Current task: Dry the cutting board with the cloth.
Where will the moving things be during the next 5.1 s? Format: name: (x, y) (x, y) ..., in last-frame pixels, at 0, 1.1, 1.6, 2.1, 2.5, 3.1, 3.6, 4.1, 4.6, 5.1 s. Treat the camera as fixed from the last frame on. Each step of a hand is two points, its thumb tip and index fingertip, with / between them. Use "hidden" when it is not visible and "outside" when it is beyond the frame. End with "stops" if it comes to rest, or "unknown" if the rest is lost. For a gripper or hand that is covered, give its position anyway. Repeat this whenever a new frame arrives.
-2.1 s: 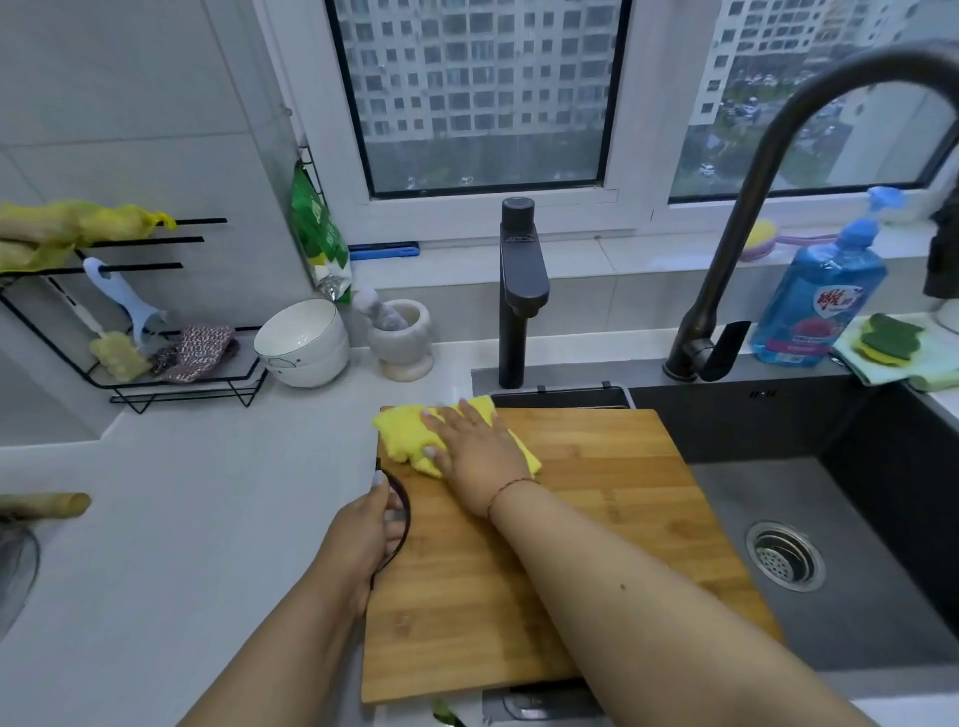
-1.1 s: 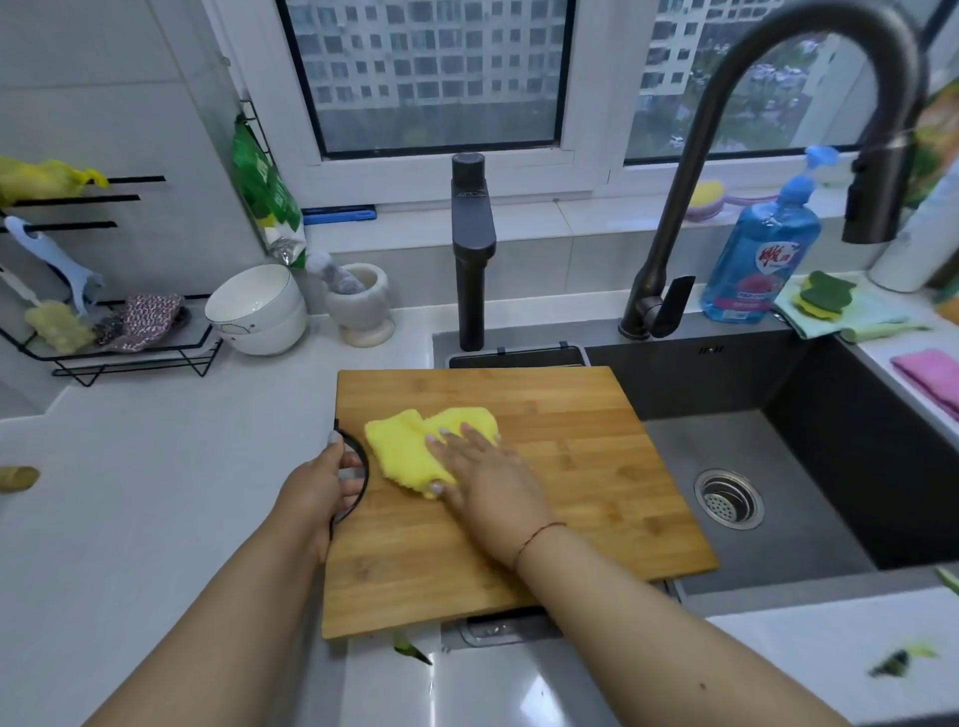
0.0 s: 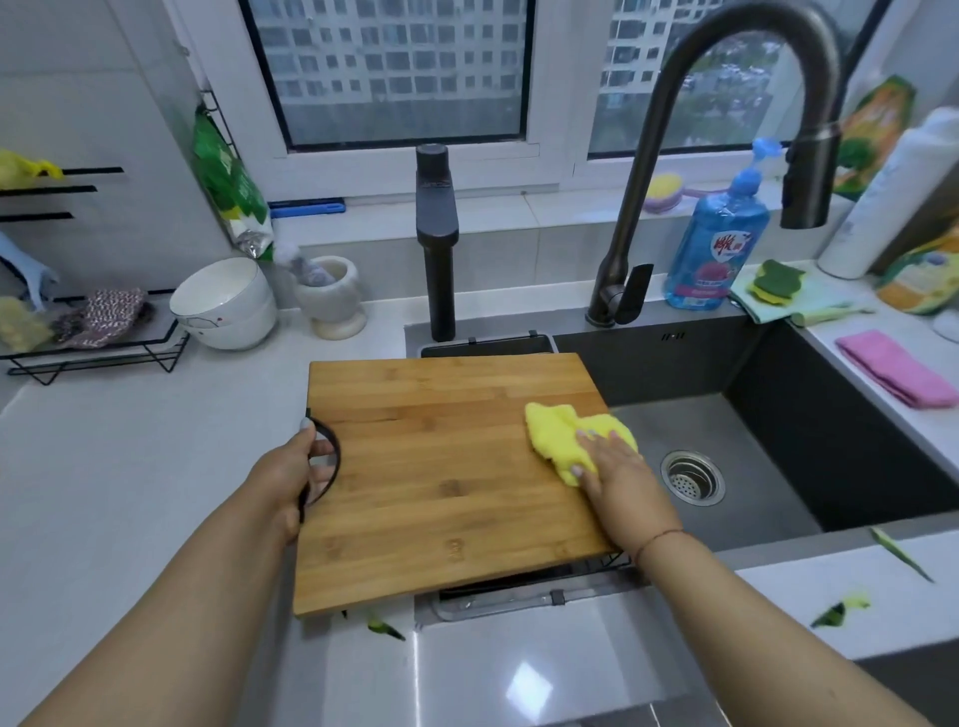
wooden cutting board: (457, 472) (470, 461) (435, 441) (435, 376) (467, 427) (491, 462) (463, 466) (475, 454) (473, 458) (467, 460)
yellow cloth: (574, 436) (609, 409) (609, 392) (617, 389) (615, 372) (615, 411) (561, 369) (381, 386) (483, 398) (590, 428)
left hand: (313, 416)/(336, 449) (296, 405)/(333, 447) unknown
right hand: (572, 465)/(575, 428) (613, 380)/(622, 405) (616, 354)/(604, 365) (605, 323)/(600, 340) (618, 369)/(614, 365) (616, 390)/(616, 400) (523, 365)/(542, 363) (366, 410)/(362, 377) (457, 409)/(465, 384) (573, 441)/(579, 416)

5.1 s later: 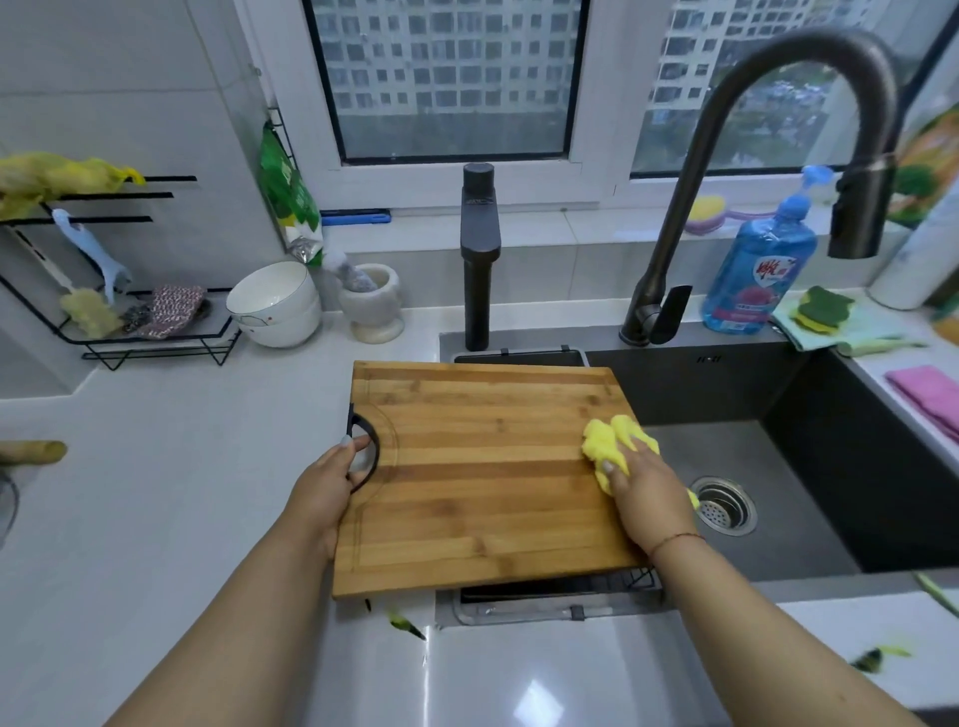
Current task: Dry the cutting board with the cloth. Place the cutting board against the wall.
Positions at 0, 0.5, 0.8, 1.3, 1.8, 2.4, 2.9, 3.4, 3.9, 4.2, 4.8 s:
wooden cutting board: (494, 469) (510, 465) (508, 464) (506, 467) (510, 477) (494, 478) (495, 466) (496, 471) (500, 433) (488, 405) (303, 323)
yellow cloth: (619, 447) (428, 503) (539, 491) (563, 444) (415, 526) (534, 373) (488, 209) (493, 205) (487, 227) stops
left hand: (353, 434)/(376, 434) (367, 444)/(380, 455) (379, 449)/(379, 459) (376, 442)/(388, 453) (368, 463)/(384, 474) (374, 451)/(388, 463) (368, 441)/(383, 449) (375, 441)/(389, 451) (355, 442)/(367, 450) (334, 414)/(347, 423) (197, 351)/(214, 317)
right hand: (601, 458)/(608, 434) (407, 552)/(402, 519) (529, 521)/(517, 488) (540, 451)/(543, 428) (416, 518)/(412, 497) (577, 328)/(537, 323) (430, 222)/(454, 221) (409, 230)/(423, 210) (477, 445)/(475, 430) (517, 459)/(480, 412) (353, 337)/(345, 324)

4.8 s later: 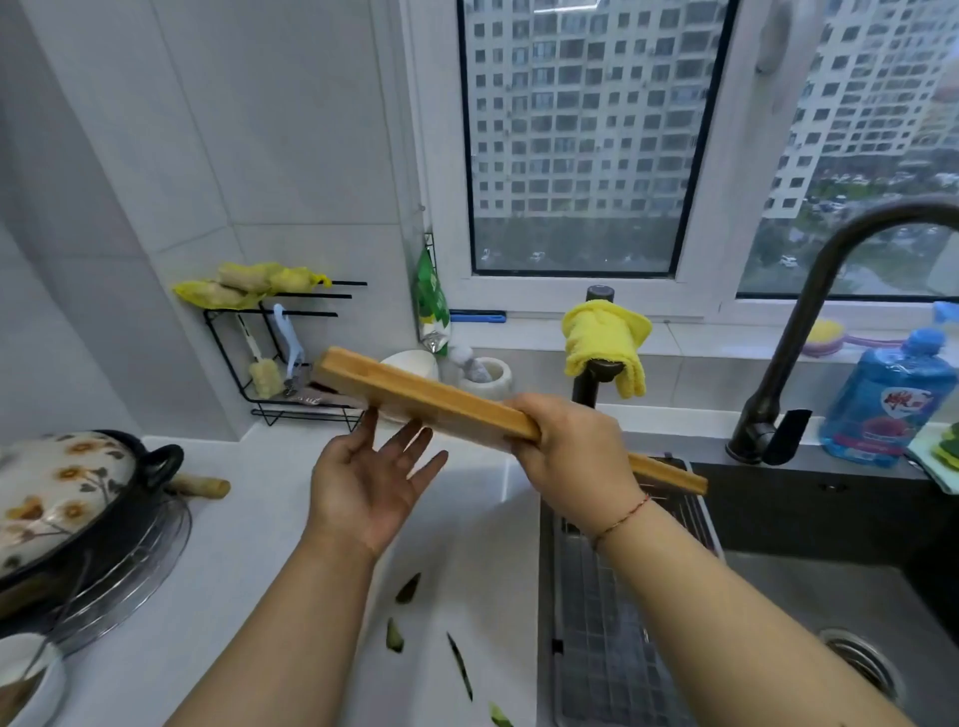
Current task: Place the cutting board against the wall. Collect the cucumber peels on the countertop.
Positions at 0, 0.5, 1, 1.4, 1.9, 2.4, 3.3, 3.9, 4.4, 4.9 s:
wooden cutting board: (479, 420) (270, 362) (210, 362) (182, 355) (146, 349) (140, 349) (135, 355) stops
short pointed cucumber peel: (408, 588) (408, 588) (408, 588) (408, 588) (408, 588) (408, 588) (408, 588) (406, 593) (335, 630) (370, 636)
short wide cucumber peel: (394, 636) (394, 636) (394, 636) (394, 636) (394, 636) (394, 636) (394, 636) (394, 636) (394, 634) (360, 629)
left hand: (376, 427)/(390, 401) (255, 411)/(243, 355) (184, 370)/(176, 333) (166, 345)/(161, 331) (150, 332)/(144, 333) (149, 345)/(144, 349) (286, 422)/(299, 427) (335, 568)/(347, 575) (320, 594)/(357, 599) (351, 602)/(387, 604)
right hand: (504, 431)/(499, 420) (341, 394)/(347, 381) (257, 376)/(264, 363) (234, 367)/(255, 349) (212, 372)/(241, 351) (196, 376)/(230, 362) (327, 407)/(327, 424) (403, 592)/(415, 583) (390, 608)/(409, 591) (411, 578)/(421, 582)

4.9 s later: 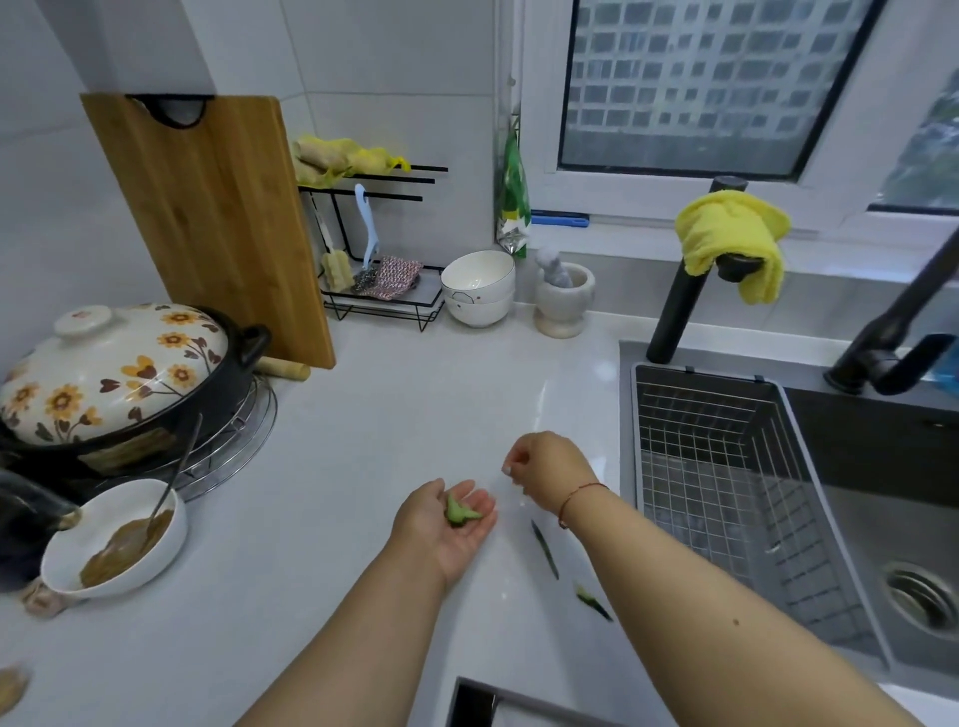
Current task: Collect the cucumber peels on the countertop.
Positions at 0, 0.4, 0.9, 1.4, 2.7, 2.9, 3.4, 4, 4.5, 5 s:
short pointed cucumber peel: (465, 514) (484, 530) (516, 543) (634, 598) hidden hidden hidden hidden hidden hidden
short wide cucumber peel: (453, 508) (471, 520) (493, 532) (586, 573) hidden hidden hidden hidden hidden hidden
tapered green cucumber peel: (593, 604) (593, 604) (596, 606) (631, 571) hidden hidden hidden hidden hidden hidden
left hand: (445, 483)/(479, 488) (467, 494)/(499, 505) (482, 499)/(525, 511) (575, 536)/(622, 548) outside outside outside outside outside outside
right hand: (504, 468)/(511, 473) (536, 520)/(545, 521) (593, 574)/(603, 569) (644, 563)/(648, 570) outside outside outside outside outside outside

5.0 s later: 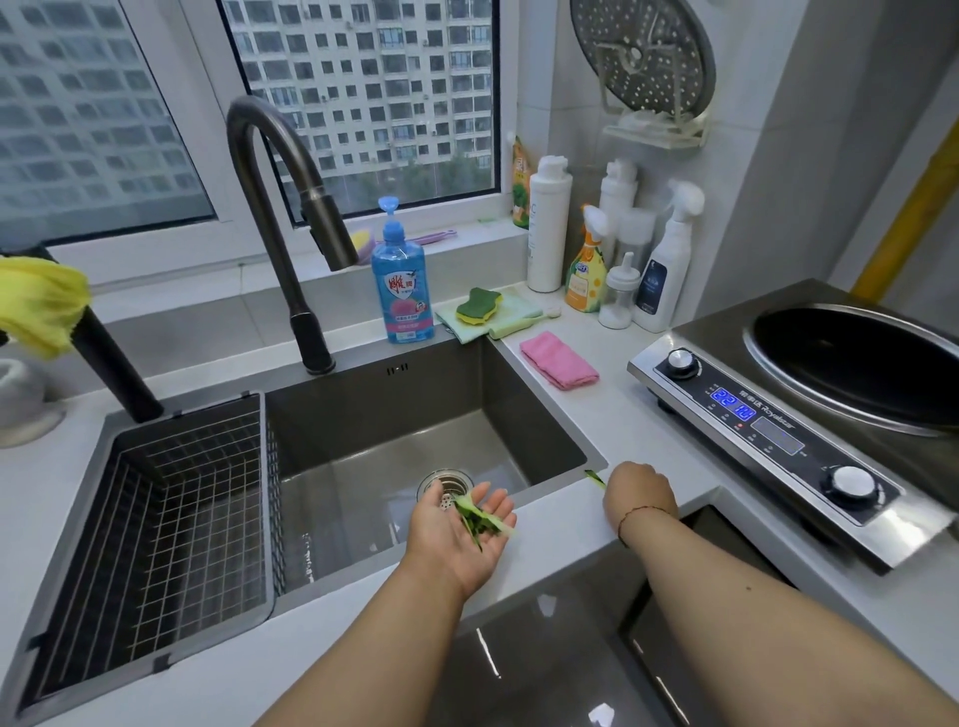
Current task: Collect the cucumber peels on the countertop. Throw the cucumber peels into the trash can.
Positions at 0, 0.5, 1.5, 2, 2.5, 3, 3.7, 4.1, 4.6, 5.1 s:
dark and pale cucumber peel: (489, 519) (459, 533) hidden hidden hidden hidden hidden hidden hidden hidden
long cucumber peel strip: (596, 478) (563, 481) hidden hidden hidden hidden hidden hidden hidden hidden
left hand: (443, 482)/(497, 492) (410, 497)/(468, 504) outside outside outside outside outside outside outside outside
right hand: (627, 487)/(625, 485) (554, 471)/(564, 470) outside outside outside outside outside outside outside outside

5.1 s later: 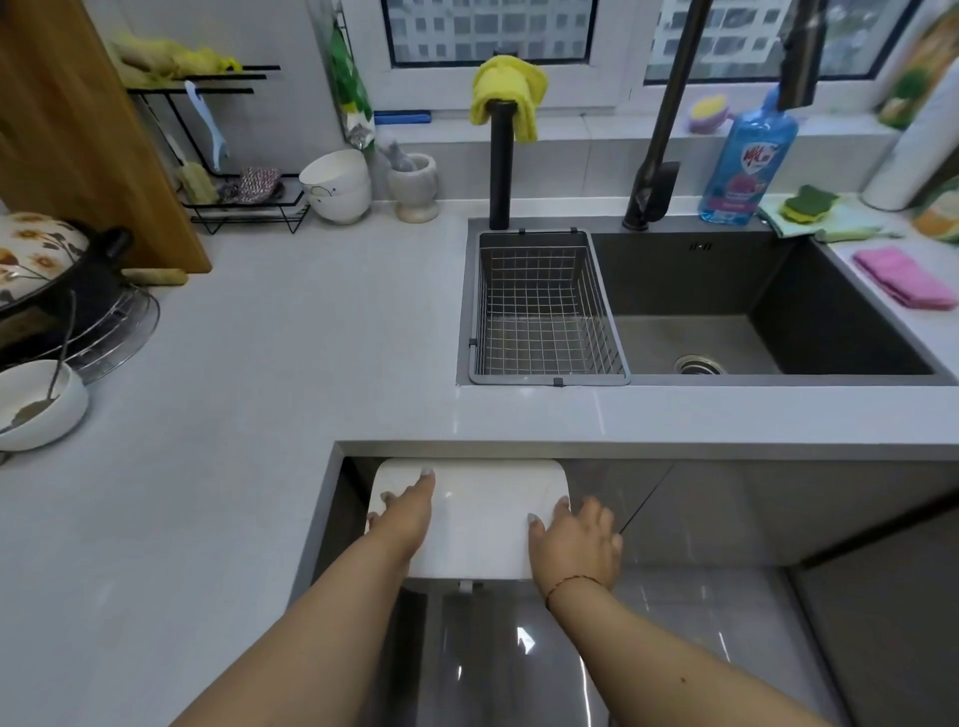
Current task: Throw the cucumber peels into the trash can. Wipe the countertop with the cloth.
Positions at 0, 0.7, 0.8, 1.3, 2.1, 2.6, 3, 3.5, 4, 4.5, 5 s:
pink cloth: (905, 277) (905, 277) (905, 277) (905, 277) (890, 275) (882, 276) (888, 300) outside (942, 284) (868, 257) (907, 337)
white trash can lid: (470, 517) (524, 483) (524, 483) hidden hidden hidden hidden hidden hidden hidden hidden
light green toothbrush: (856, 234) (856, 234) (856, 234) (856, 234) (856, 234) (856, 234) (856, 234) (856, 234) (857, 233) (847, 203) (850, 222)
left hand: (426, 466)/(395, 484) (525, 385)/(528, 382) (545, 373)/(549, 373) (739, 289)/(739, 285) (822, 272)/(831, 264) (883, 239)/(874, 256) (883, 252)/(871, 272) (859, 225)/(852, 223) (833, 230)/(830, 233) (838, 215)/(836, 217) (842, 228)/(831, 224)
right hand: (538, 508)/(567, 490) (601, 433)/(613, 461) (624, 412)/(636, 440) (838, 282)/(836, 303) (918, 281)/(909, 299) (943, 231)/(902, 241) (955, 269)/(925, 269) outside/(954, 245) (900, 258)/(929, 248) (830, 252)/(840, 225) (873, 336)/(863, 325)

